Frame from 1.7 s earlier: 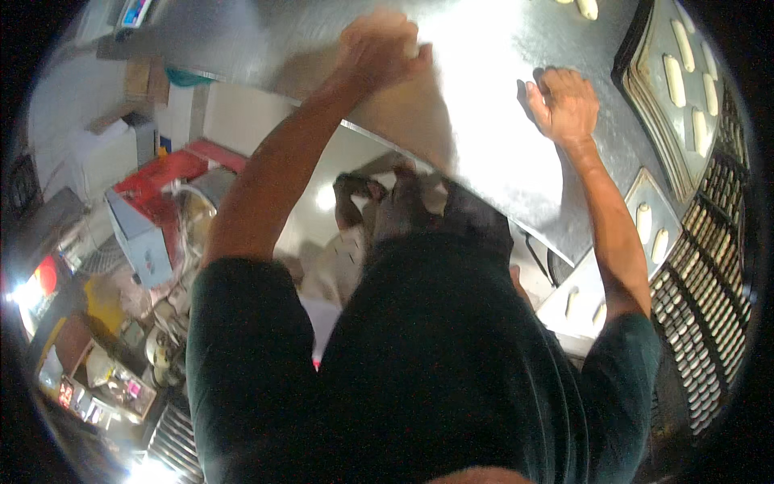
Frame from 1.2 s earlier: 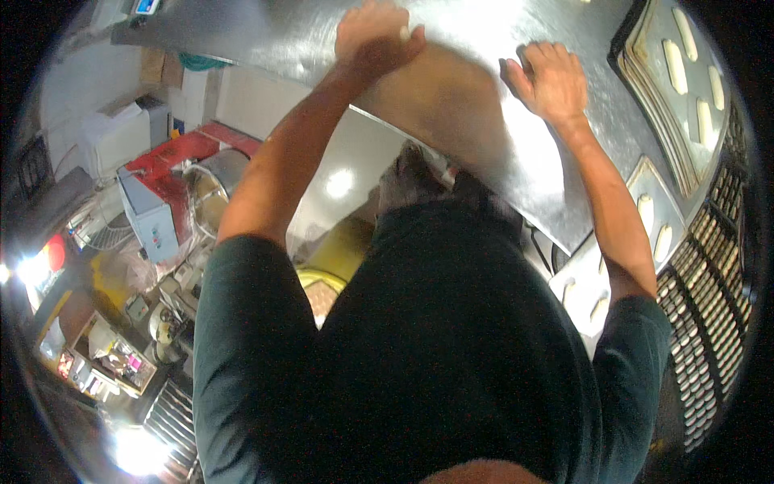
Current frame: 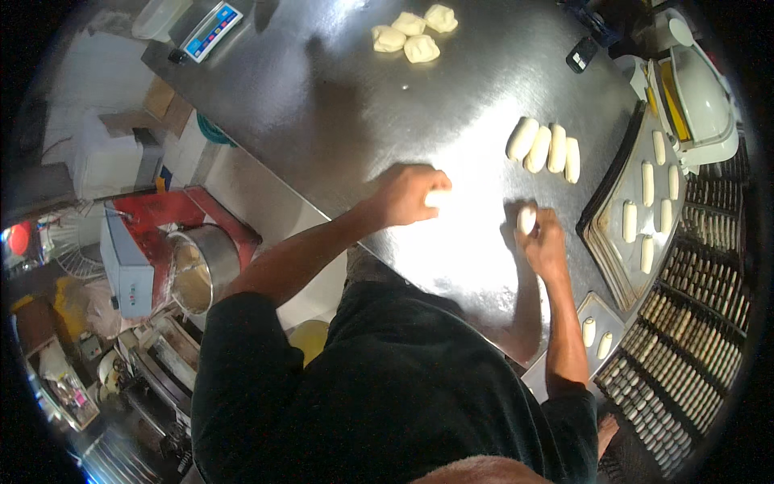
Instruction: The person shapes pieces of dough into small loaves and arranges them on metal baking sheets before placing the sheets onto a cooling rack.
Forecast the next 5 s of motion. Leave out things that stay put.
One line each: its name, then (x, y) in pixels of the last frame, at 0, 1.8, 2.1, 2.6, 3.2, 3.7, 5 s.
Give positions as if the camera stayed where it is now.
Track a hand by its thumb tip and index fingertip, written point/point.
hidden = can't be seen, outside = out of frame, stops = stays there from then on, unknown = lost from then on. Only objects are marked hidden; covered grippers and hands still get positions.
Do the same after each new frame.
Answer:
pale dough piece: (433, 197) (467, 113) stops
pale dough piece: (526, 220) (492, 123) stops
pale dough piece: (388, 39) (382, 151) (377, 140) (369, 151) (372, 152) (376, 154) (386, 137)
pale dough piece: (421, 48) (483, 234) (510, 230) (499, 244) hidden hidden hidden
left hand: (436, 208)/(440, 186) (397, 147)/(397, 113) (385, 143)/(385, 116) (423, 142)/(433, 109) (409, 162)/(417, 124) (408, 137)/(415, 108) (400, 157)/(387, 144)
right hand: (515, 233)/(525, 208) (472, 230)/(501, 204) (502, 227)/(532, 217) (494, 186)/(511, 193) (480, 212)/(508, 192) (488, 207)/(509, 194) (487, 216)/(502, 218)

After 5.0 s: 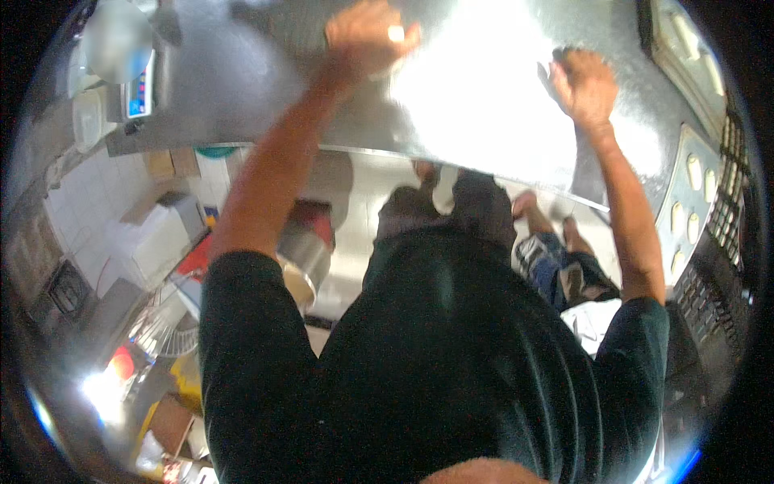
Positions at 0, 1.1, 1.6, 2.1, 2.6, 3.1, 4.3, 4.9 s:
pale dough piece: (381, 34) (382, 99) (386, 88) (395, 41) outside outside outside hidden
pale dough piece: hidden hidden (555, 117) (566, 65) outside outside outside hidden
pale dough piece: outside outside outside outside outside (354, 70) (346, 49) (360, 67)
pale dough piece: outside outside outside outside outside (577, 28) (578, 79) hidden
left hand: (412, 47)/(388, 41) (428, 107)/(398, 63) (430, 84)/(392, 40) (405, 51)/(391, 23) outside (356, 74)/(350, 41) (350, 47)/(335, 22) (400, 36)/outside
right hand: (547, 68)/(563, 65) (538, 138)/(562, 95) (530, 131)/(554, 84) (565, 72)/(567, 48) outside (571, 41)/(570, 6) (568, 96)/(589, 68) (526, 57)/(554, 24)

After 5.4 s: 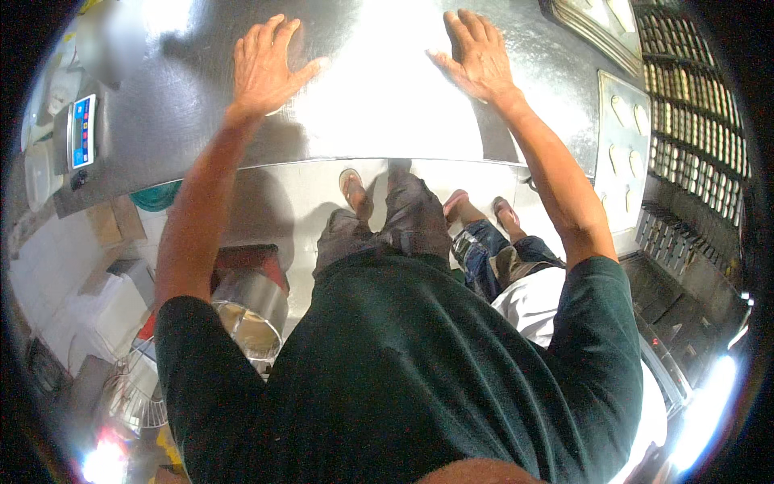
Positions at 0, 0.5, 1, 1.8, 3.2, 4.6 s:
pale dough piece: (273, 103) (274, 93) (275, 68) (287, 66) hidden outside
pale dough piece: hidden (497, 89) hidden hidden hidden outside
left hand: (316, 63)/(293, 23) (304, 37)/(286, 25) (301, 52)/(273, 54) (308, 68)/(280, 67) (310, 59)/(285, 31) outside
right hand: (431, 51)/(454, 14) (454, 24)/(469, 17) (445, 33)/(460, 32) (447, 55)/(464, 50) (436, 94)/(448, 48) outside

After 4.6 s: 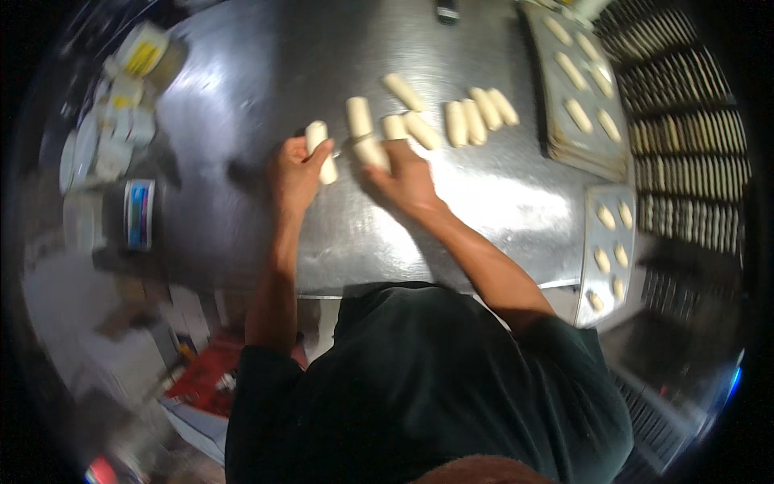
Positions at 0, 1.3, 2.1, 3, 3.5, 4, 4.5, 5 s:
pale dough piece: (371, 154) hidden (347, 173) stops
metal baking sheet with six loaves: (608, 252) (622, 269) (590, 241) (592, 244) (592, 244) (611, 250) (659, 264) (652, 264)
left hand: (324, 150)/(310, 152) (552, 290)/(546, 276) (558, 271)/(555, 271) (505, 312)/(503, 309) (526, 321)/(524, 317) (573, 299)/(559, 297) (630, 288)/(623, 287) (645, 250)/(642, 251)
right hand: (367, 170)/(379, 148) (588, 317)/(596, 319) (587, 315)/(580, 313) (572, 338)/(572, 335) (612, 288)/(608, 285) (617, 259)/(611, 260) (654, 288)/(649, 289) (634, 295)/(628, 292)

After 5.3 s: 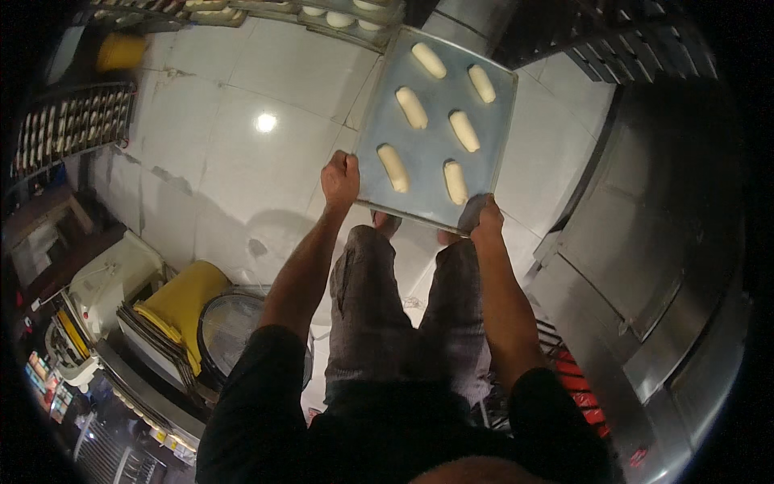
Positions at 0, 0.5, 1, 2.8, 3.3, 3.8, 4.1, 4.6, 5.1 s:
metal baking sheet with six loaves: (435, 128) (449, 56) (490, 1) stops
metal baking sheet with six loaves: (147, 423) (147, 423) (147, 423) (147, 423) (147, 423) (147, 423) (143, 419) (147, 427) (174, 452)
left hand: (347, 158)/(345, 165) (361, 108)/(370, 110) (471, 72)/(473, 54) (340, 456)/(340, 451) (273, 459)/(272, 455) (169, 434)/(169, 430) (162, 426)/(163, 421) (163, 431)/(170, 423) (197, 457)/(204, 453)
right hand: (487, 196)/(476, 197) (479, 136)/(469, 141) (503, 142)/(508, 137) (259, 406)/(257, 399) (218, 437)/(216, 432) (156, 413)/(154, 406) (146, 398)/(147, 393) (149, 419)/(154, 419) (192, 447)/(203, 443)

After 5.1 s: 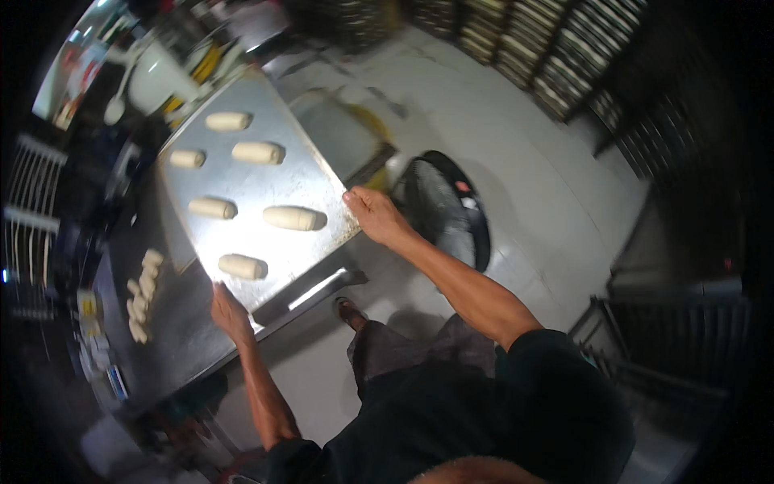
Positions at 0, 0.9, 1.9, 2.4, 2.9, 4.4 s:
metal baking sheet with six loaves: (252, 188) (591, 167) (591, 138) (588, 130) (591, 126) hidden
left hand: (215, 286)/(231, 297) (541, 169)/(532, 180) (560, 128)/(553, 138) (550, 117)/(550, 125) (583, 146)/(579, 153) (557, 326)/(550, 312)
right hand: (342, 193)/(357, 212) (604, 236)/(596, 239) (602, 177)/(597, 181) (598, 166)/(592, 169) (604, 158)/(598, 163) (364, 181)/(354, 180)

